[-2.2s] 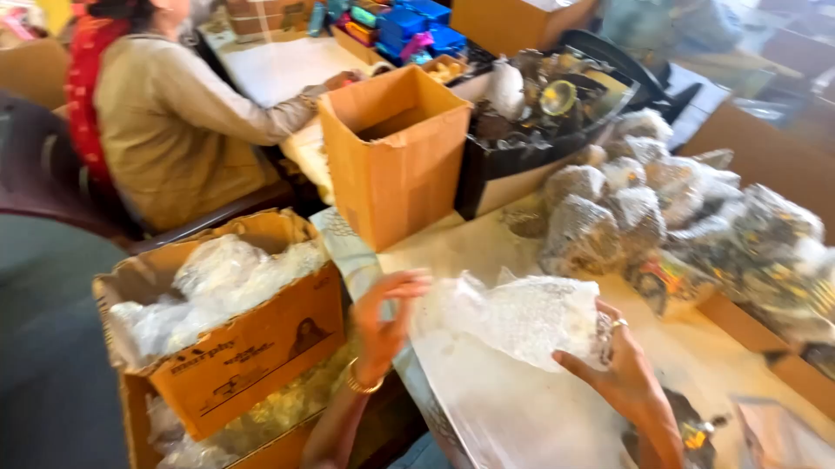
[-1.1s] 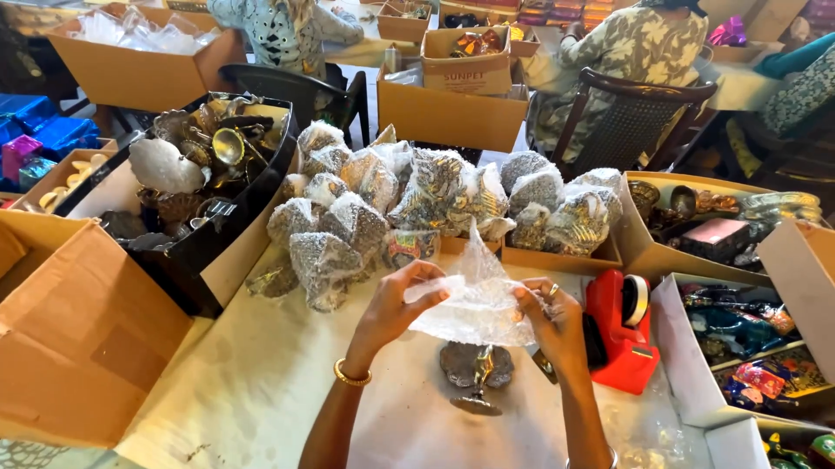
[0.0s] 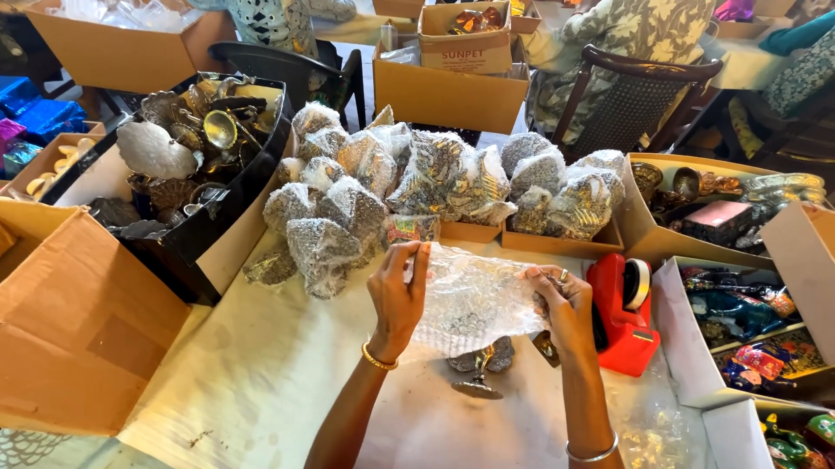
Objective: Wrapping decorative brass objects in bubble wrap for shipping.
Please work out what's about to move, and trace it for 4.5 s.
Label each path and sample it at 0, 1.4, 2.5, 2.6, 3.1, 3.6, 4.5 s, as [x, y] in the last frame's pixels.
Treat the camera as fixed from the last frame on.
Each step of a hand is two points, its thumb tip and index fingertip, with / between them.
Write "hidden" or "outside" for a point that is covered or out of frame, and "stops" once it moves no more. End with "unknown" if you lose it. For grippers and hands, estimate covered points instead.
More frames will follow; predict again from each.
bubble wrap sheet: [472, 300] [445, 307] [423, 358] [429, 366] [459, 379] [457, 347] [472, 335]
left hand: [426, 249]/[423, 249] [435, 261]/[442, 266] [455, 290]/[452, 287] [466, 298]/[466, 295] [513, 324]/[514, 315] [459, 274]/[451, 260] [462, 264]/[461, 261]
right hand: [533, 271]/[523, 278] [500, 283]/[496, 289] outside outside [529, 413]/[535, 288] [517, 339]/[516, 329] [560, 292]/[557, 291]

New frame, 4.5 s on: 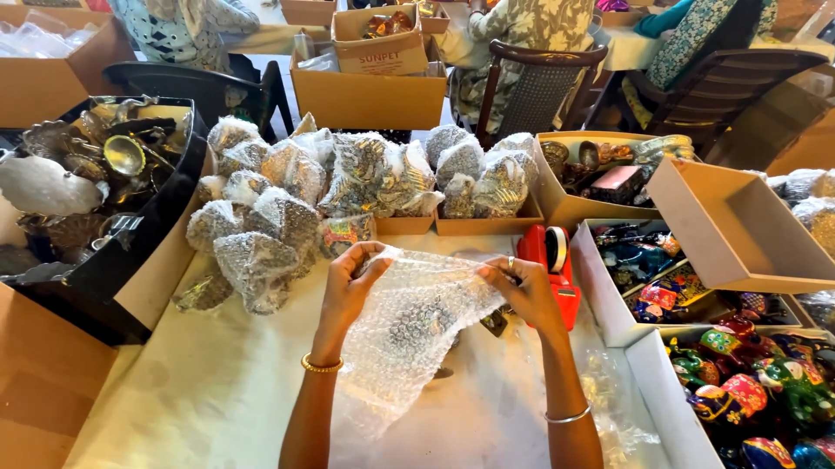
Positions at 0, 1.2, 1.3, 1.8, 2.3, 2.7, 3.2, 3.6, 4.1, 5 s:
bubble wrap sheet: [407, 326] [409, 347] [410, 353] [416, 364] [410, 361] [407, 362] [408, 357] [411, 359] [412, 363] [412, 356]
left hand: [389, 259]/[388, 256] [423, 293]/[424, 279] [429, 299]/[431, 284] [455, 326]/[453, 310] [441, 290]/[443, 287] [441, 290]/[444, 289] [432, 280]/[436, 288] [432, 276]/[434, 283] [429, 277]/[427, 286] [439, 277]/[431, 282]
right hand: [483, 271]/[481, 271] [458, 290]/[456, 264] [446, 297]/[442, 277] [463, 278]/[463, 276] [468, 277]/[463, 268] [462, 287]/[459, 283] [456, 291]/[462, 287] [462, 295]/[471, 294] [441, 291]/[440, 278] [466, 312]/[456, 311]

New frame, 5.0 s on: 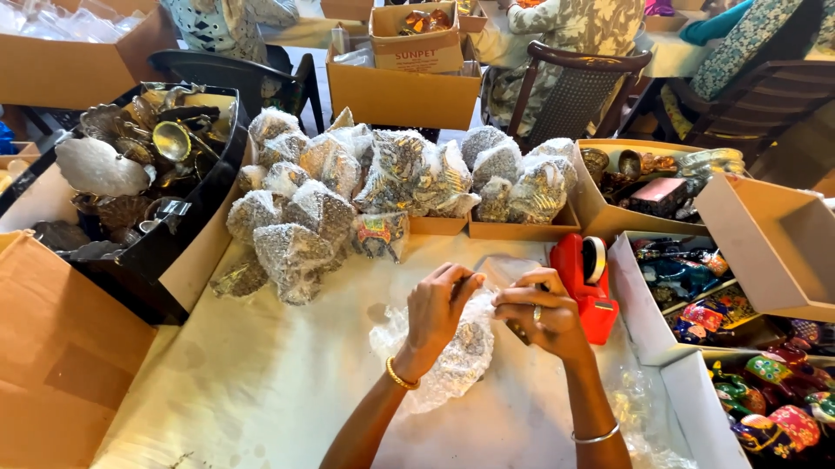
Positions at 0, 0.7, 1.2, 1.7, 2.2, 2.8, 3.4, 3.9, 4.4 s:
bubble wrap sheet: [450, 352] [440, 356] [443, 346] [415, 328] [477, 440] [390, 406] [377, 429] [400, 431] [427, 415]
left hand: [480, 275]/[471, 280] [476, 282]/[471, 290] [453, 261]/[442, 264] [409, 252]/[407, 250] [511, 364]/[516, 351] [509, 336]/[503, 325] [515, 347]/[514, 332] [479, 337]/[481, 325] [445, 312]/[437, 304]
right hand: [506, 312]/[497, 310] [483, 299]/[487, 275] [493, 313]/[487, 303] [656, 375]/[701, 318] [662, 426]/[672, 396] [648, 416]/[670, 397] [638, 409]/[647, 379] [581, 368]/[618, 324] [465, 373]/[475, 350]

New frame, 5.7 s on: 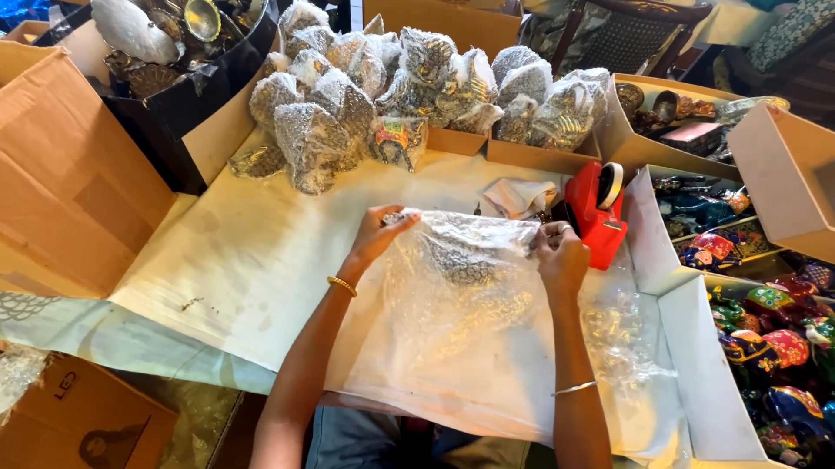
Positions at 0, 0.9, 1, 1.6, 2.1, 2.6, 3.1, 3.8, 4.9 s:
bubble wrap sheet: [457, 287] [427, 309] [427, 309] [422, 317] [414, 317] [410, 317] [414, 324] stops
left hand: [416, 218]/[414, 220] [463, 253]/[431, 190] [458, 249]/[447, 211] [466, 262]/[464, 228] [448, 235]/[447, 231] [453, 242]/[458, 237] [460, 245]/[459, 239] stops
right hand: [537, 227]/[544, 230] [494, 239]/[492, 235] [486, 243]/[486, 239] [482, 246]/[478, 244] [472, 246]/[482, 245] [462, 246]/[471, 238] [471, 246]/[474, 236] stops

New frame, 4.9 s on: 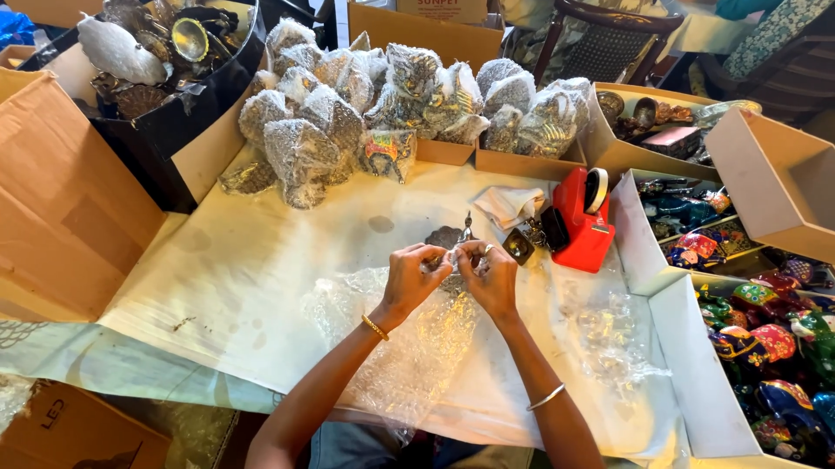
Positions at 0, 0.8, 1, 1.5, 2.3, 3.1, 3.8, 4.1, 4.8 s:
bubble wrap sheet: [407, 341] [415, 335] [413, 339] [416, 336] [423, 330] [428, 333] [355, 274] [387, 266] [398, 270]
left hand: [448, 257]/[444, 251] [443, 253]/[443, 250] [443, 251]/[438, 250] [448, 251]/[450, 248] [447, 253]/[448, 251] [438, 247]/[434, 246] [435, 185]/[434, 190] [431, 178]/[424, 192] [444, 213]/[451, 213]
right hand: [460, 251]/[462, 247] [469, 242]/[465, 244] [466, 247]/[463, 246] [456, 254]/[460, 250] [466, 249]/[470, 249] [468, 247]/[475, 247] [461, 190]/[469, 166] [454, 213]/[456, 182] [458, 214]/[444, 193]

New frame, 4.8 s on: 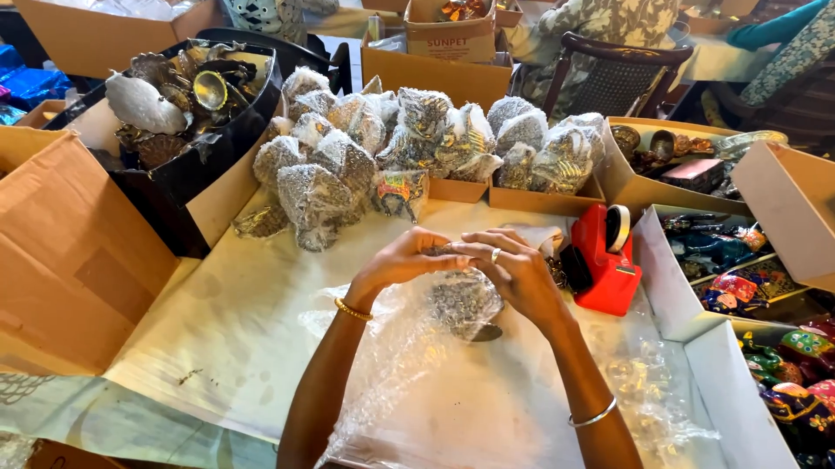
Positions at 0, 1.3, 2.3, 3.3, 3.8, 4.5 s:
bubble wrap sheet: [411, 326] [362, 298] [347, 302] [365, 317] [437, 309] [441, 303]
scrap of clear tape: hidden [563, 259] [631, 370] hidden hidden hidden
left hand: [459, 263]/[467, 262] [387, 211]/[383, 222] [415, 263]/[421, 247] [455, 252]/[438, 247] [416, 242]/[410, 234] [400, 215]/[374, 199]
right hand: [474, 265]/[460, 244] [581, 280]/[584, 274] [625, 369]/[635, 351] [450, 297]/[467, 262] [499, 249]/[504, 242] [498, 243]/[510, 242]

